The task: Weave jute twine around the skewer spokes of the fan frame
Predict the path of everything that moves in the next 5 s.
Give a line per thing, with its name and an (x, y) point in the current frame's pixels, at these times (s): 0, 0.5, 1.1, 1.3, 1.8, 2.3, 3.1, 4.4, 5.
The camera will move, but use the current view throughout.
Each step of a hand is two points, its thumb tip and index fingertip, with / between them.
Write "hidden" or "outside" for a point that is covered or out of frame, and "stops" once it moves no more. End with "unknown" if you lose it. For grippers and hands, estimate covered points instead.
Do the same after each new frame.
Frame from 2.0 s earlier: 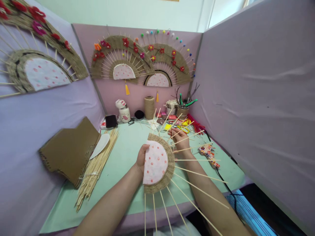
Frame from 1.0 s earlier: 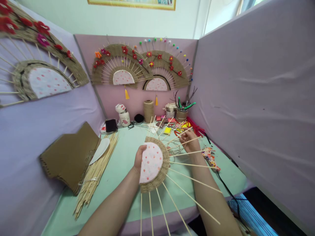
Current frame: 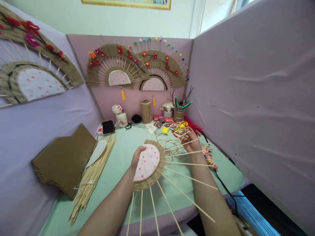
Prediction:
fan frame with polka-dot center and skewer spokes: (150, 164) (153, 167) (150, 166) (152, 167) (152, 166) (150, 168) (153, 170) (154, 170) (156, 170)
strand of jute twine: (180, 139) (162, 136) (156, 136) (157, 135) (162, 135) (169, 137) (173, 136) (157, 133) (166, 132)
left hand: (147, 148)/(159, 150) (148, 151)/(159, 150) (142, 152)/(154, 145) (143, 152)/(155, 147) (143, 152)/(155, 147) (144, 153)/(159, 147) (148, 155)/(162, 151) (150, 154)/(160, 152) (152, 154)/(164, 147)
right hand: (186, 130)/(188, 128) (156, 135)/(159, 134) (153, 133)/(155, 133) (153, 133)/(156, 133) (160, 131)/(162, 130) (176, 125)/(177, 123) (184, 122)/(185, 120) (158, 132)/(159, 128) (169, 127)/(171, 124)

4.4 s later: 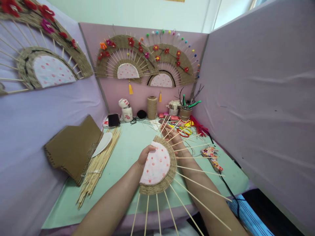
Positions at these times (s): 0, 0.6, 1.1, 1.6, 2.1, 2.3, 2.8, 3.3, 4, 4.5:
fan frame with polka-dot center and skewer spokes: (159, 165) (160, 166) (163, 168) (164, 168) (164, 166) (165, 168) (167, 170) (169, 173) (165, 167) (155, 154)
strand of jute twine: (163, 130) (172, 129) (176, 128) (161, 132) (152, 139) (153, 137) (166, 134) (178, 131) (178, 130) (170, 138)
left hand: (155, 149)/(165, 149) (157, 150)/(169, 144) (161, 152)/(173, 148) (160, 145)/(173, 148) (162, 145)/(168, 144) (163, 144)/(169, 141) (166, 147)/(167, 142) (169, 150)/(170, 145) (163, 145)/(165, 140) (149, 135)/(149, 130)
right hand: (164, 128)/(165, 124) (176, 124)/(178, 121) (182, 122)/(182, 119) (166, 129)/(162, 129) (157, 135)/(154, 135) (159, 133)/(156, 133) (168, 127)/(168, 128) (180, 125)/(181, 123) (182, 124)/(182, 126) (170, 140)/(170, 137)

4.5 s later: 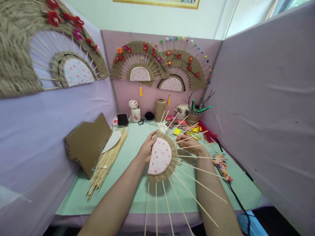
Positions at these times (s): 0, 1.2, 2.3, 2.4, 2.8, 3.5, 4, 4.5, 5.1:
fan frame with polka-dot center and skewer spokes: (162, 156) (166, 162) (163, 166) (163, 166) (162, 164) (166, 169) (166, 170) (159, 156) (159, 154)
strand of jute twine: (177, 141) (169, 136) (169, 139) (169, 139) (181, 138) (184, 135) (185, 135) (179, 139) (167, 136)
left hand: (158, 137)/(157, 131) (165, 142)/(165, 136) (162, 146)/(166, 138) (161, 146)/(165, 138) (159, 144)/(163, 137) (164, 148)/(168, 142) (165, 149)/(169, 143) (151, 138)/(153, 130) (150, 137)/(151, 129)
right hand: (178, 144)/(177, 140) (168, 135)/(168, 134) (169, 141)/(168, 141) (169, 142)/(168, 142) (184, 128)/(182, 131) (193, 125)/(190, 126) (190, 127)/(192, 127) (176, 135)/(176, 135) (166, 142)/(163, 136)

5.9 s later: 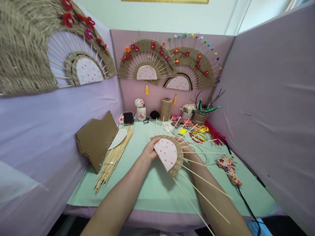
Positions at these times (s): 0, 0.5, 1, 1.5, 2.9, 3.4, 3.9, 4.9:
fan frame with polka-dot center and skewer spokes: (168, 153) (168, 156) (167, 157) (168, 162) (161, 148) (162, 148) (162, 152) (160, 153)
strand of jute twine: (178, 140) (177, 138) (182, 138) (188, 137) (178, 143) (180, 141) (183, 142) (189, 141)
left hand: (162, 138)/(162, 137) (164, 137)/(162, 130) (164, 138)/(162, 131) (167, 143)/(167, 137) (153, 132)/(152, 125) (152, 135)/(154, 129) stops
right hand: (168, 145)/(169, 141) (175, 138)/(175, 139) (186, 131)/(188, 137) (196, 124)/(194, 128) (177, 145)/(177, 144) (180, 138)/(182, 139) (190, 137)/(191, 141) (200, 127)/(199, 129)

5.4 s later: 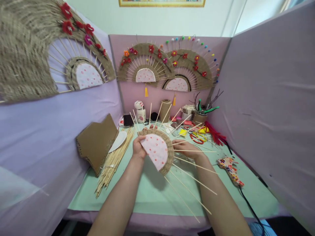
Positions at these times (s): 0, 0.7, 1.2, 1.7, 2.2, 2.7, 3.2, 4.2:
fan frame with polka-dot center and skewer spokes: (157, 149) (160, 149) (162, 150) (161, 142) (158, 140) (155, 138) (151, 137) (152, 138)
strand of jute twine: (184, 143) (176, 144) (178, 143) (177, 140) (177, 138) (177, 139) (181, 148) (183, 148)
left hand: (146, 137)/(148, 126) (150, 138)/(151, 129) (151, 138)/(152, 131) (162, 140)/(164, 137) (158, 139)/(159, 133) (155, 137)/(155, 132) stops

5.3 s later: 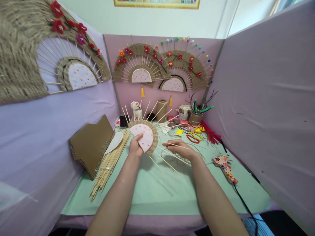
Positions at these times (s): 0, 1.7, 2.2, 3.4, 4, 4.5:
strand of jute twine: (170, 151) hidden (171, 153) (178, 150) (178, 150) (163, 154)
left hand: (145, 134)/(144, 129) (148, 142)/(155, 130) (145, 144)/(152, 130) (144, 139)/(146, 130) (144, 138)/(145, 129) (143, 138)/(150, 127)

